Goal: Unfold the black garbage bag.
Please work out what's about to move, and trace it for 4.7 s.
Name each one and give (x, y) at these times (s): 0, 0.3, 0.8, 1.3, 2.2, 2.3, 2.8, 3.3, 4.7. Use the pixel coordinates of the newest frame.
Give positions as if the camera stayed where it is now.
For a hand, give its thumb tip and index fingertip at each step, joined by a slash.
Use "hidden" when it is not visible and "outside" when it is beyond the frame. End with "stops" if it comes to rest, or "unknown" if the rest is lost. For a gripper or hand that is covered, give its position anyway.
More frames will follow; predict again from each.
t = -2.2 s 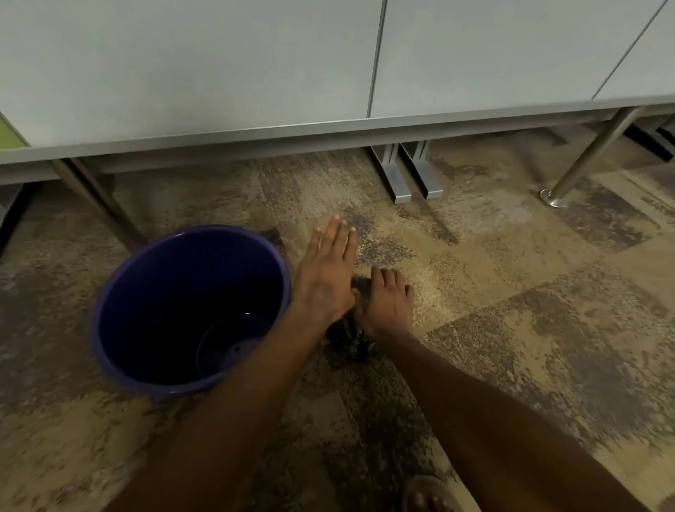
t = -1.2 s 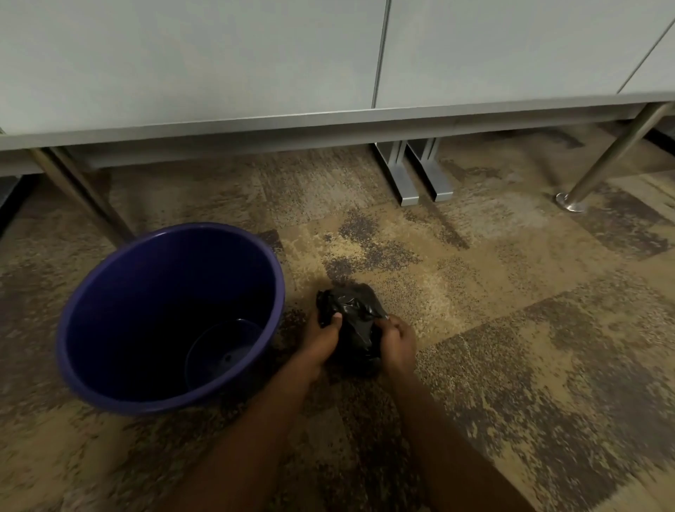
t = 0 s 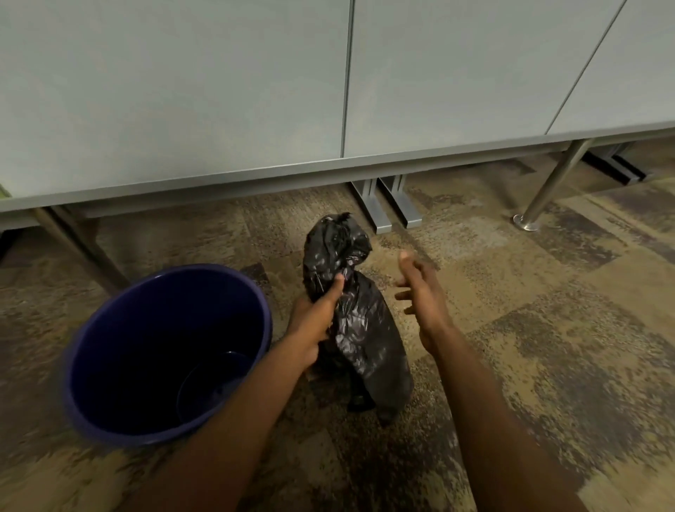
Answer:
black garbage bag: (353, 311) (355, 334) (349, 347) (339, 334) (381, 307) (377, 300) (358, 324) (371, 330) (365, 351)
left hand: (344, 273)/(338, 283) (344, 263)/(339, 275) (334, 322)/(330, 312) (324, 267)/(325, 290) (371, 347)/(302, 312) (357, 309)/(289, 266) (312, 309)/(285, 237) (315, 254)/(324, 247) (265, 297)/(283, 277)
right hand: (402, 253)/(397, 256) (379, 306)/(379, 309) (381, 322)/(377, 335) (373, 307)/(371, 293) (422, 241)/(413, 246) (401, 242)/(394, 250) (414, 257)/(403, 260) (438, 273)/(454, 216) (435, 299)/(423, 306)

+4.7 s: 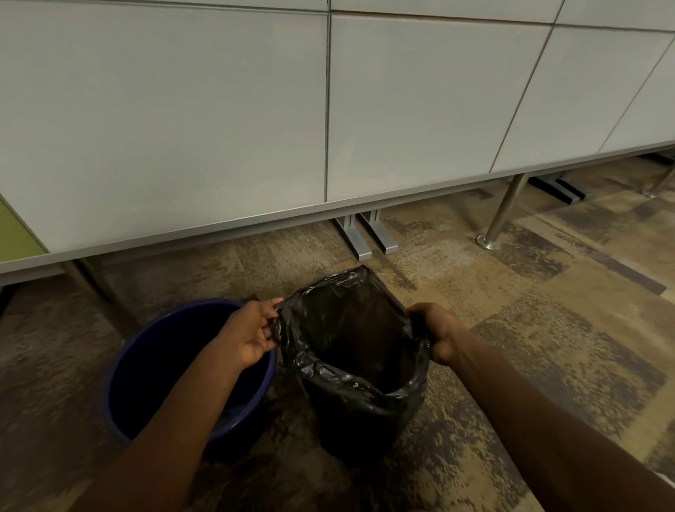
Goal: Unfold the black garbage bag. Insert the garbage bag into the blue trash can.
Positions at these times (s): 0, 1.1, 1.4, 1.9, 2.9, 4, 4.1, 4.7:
black garbage bag: (355, 359) (354, 303) (281, 242) (187, 258) (123, 316) (195, 350) (194, 362) (196, 381)
left hand: (274, 321)/(286, 305) (281, 266)/(292, 272) (204, 212)/(230, 222) (67, 226)/(109, 227) outside (98, 335)/(110, 335) (98, 348)/(109, 349) (92, 351)/(113, 363)
right hand: (406, 313)/(398, 320) (382, 227)/(382, 240) (323, 171)/(309, 184) (239, 174)/(224, 186) (187, 207)/(172, 219) (238, 288)/(239, 294) (236, 302)/(236, 309) (253, 306)/(247, 325)

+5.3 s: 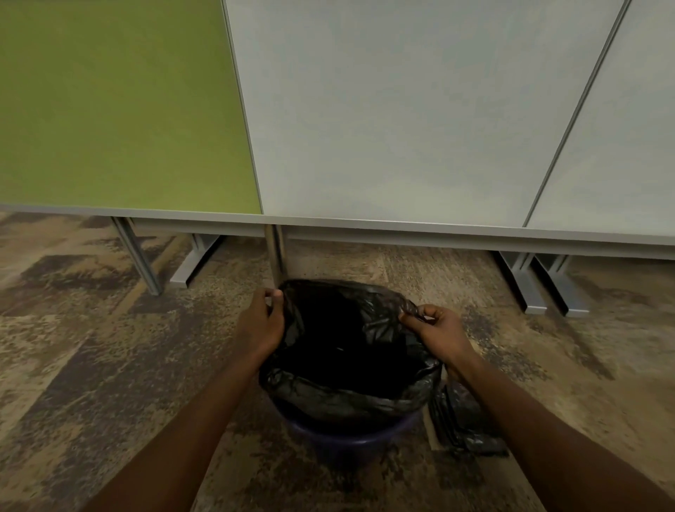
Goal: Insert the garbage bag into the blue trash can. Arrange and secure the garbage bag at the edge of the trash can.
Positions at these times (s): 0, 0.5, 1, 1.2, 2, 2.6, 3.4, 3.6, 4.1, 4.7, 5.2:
left hand: (278, 290)/(280, 297) (287, 297)/(285, 298) (297, 304)/(307, 283) (298, 300)/(309, 283) (290, 301)/(297, 311) (291, 322)/(287, 311) (346, 429)/(345, 413) (348, 442)/(346, 422) (349, 441)/(348, 428) (411, 414)/(407, 404) (387, 475)/(398, 445)
right hand: (398, 315)/(403, 324) (386, 312)/(388, 293) (370, 297)/(358, 280) (371, 300)/(357, 284) (360, 302)/(366, 299) (389, 309)/(390, 303) (411, 327)/(410, 311) (418, 334)/(418, 324) (439, 342)/(422, 357) (432, 361)/(427, 364) (428, 369)/(423, 362)

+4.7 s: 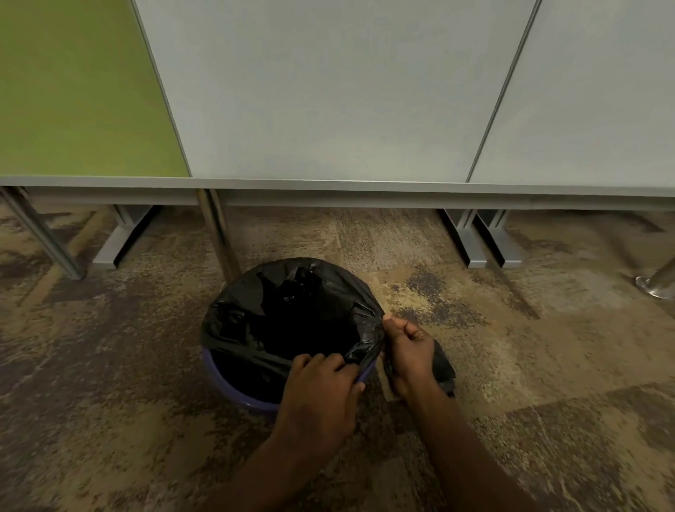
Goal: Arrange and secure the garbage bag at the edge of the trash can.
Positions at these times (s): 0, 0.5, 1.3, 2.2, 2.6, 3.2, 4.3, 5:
left hand: (362, 375)/(360, 366) (343, 436)/(352, 406) (337, 427)/(346, 408) (284, 399)/(289, 382) (277, 406)/(286, 392) (275, 409)/(266, 414) (267, 406)/(266, 397) (256, 415)/(258, 404)
right hand: (384, 321)/(379, 324) (380, 329)/(375, 323) (385, 332)/(377, 334) (332, 376)/(347, 364) (294, 409)/(298, 390) (292, 412)/(292, 414) (301, 436)/(299, 441) (279, 415)/(280, 408)

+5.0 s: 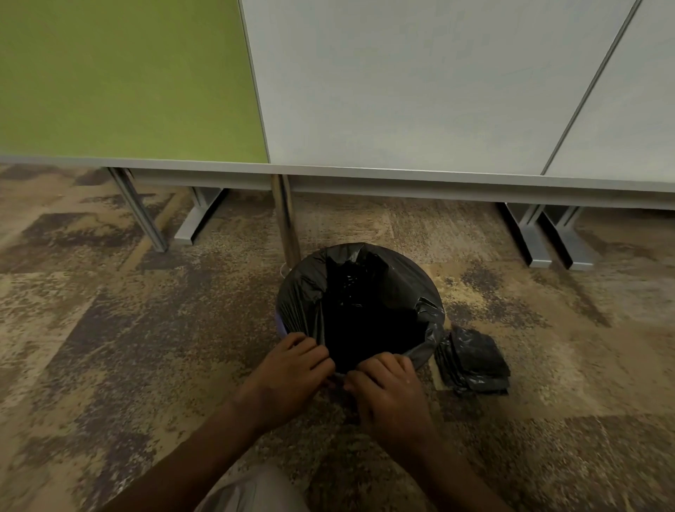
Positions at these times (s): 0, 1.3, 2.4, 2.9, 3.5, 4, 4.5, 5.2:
left hand: (325, 380)/(327, 370) (288, 328)/(298, 323) (296, 349)/(300, 345) (286, 359)/(301, 344) (279, 364)/(292, 346) (286, 364)/(292, 351) (286, 343)/(278, 332) (283, 348)/(286, 340)
right hand: (348, 381)/(348, 376) (321, 376)/(335, 362) (326, 374)/(323, 352) (322, 376)/(320, 355) (315, 378)/(315, 379) (315, 377)/(319, 380) (318, 384)/(315, 375) (352, 389)/(350, 391)

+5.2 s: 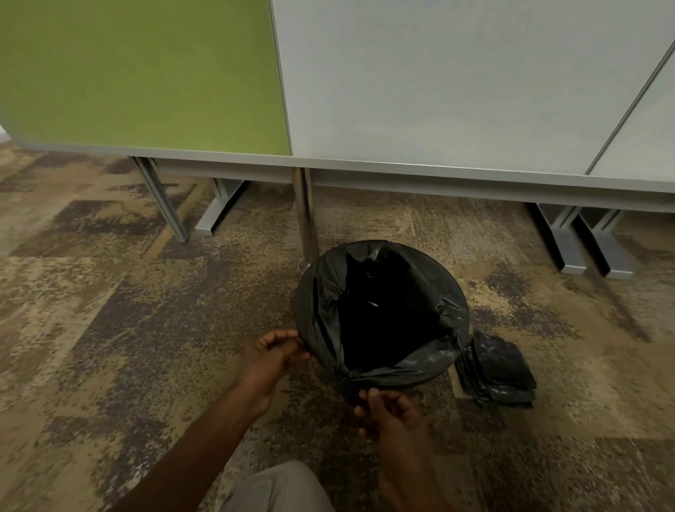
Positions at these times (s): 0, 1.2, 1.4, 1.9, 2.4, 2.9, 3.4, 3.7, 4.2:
left hand: (299, 346)/(302, 338) (297, 309)/(300, 309) (287, 286)/(297, 302) (296, 305)/(298, 307) (282, 288)/(294, 295) (294, 296)/(297, 293) (293, 294)/(300, 292) (300, 299)/(298, 289) (303, 300)/(300, 288)
right hand: (369, 394)/(367, 396) (467, 323)/(453, 322) (476, 307)/(455, 311) (464, 302)/(463, 300) (466, 300)/(455, 306) (464, 295)/(451, 302) (458, 318)/(450, 317) (465, 280)/(458, 287) (444, 287)/(440, 291)

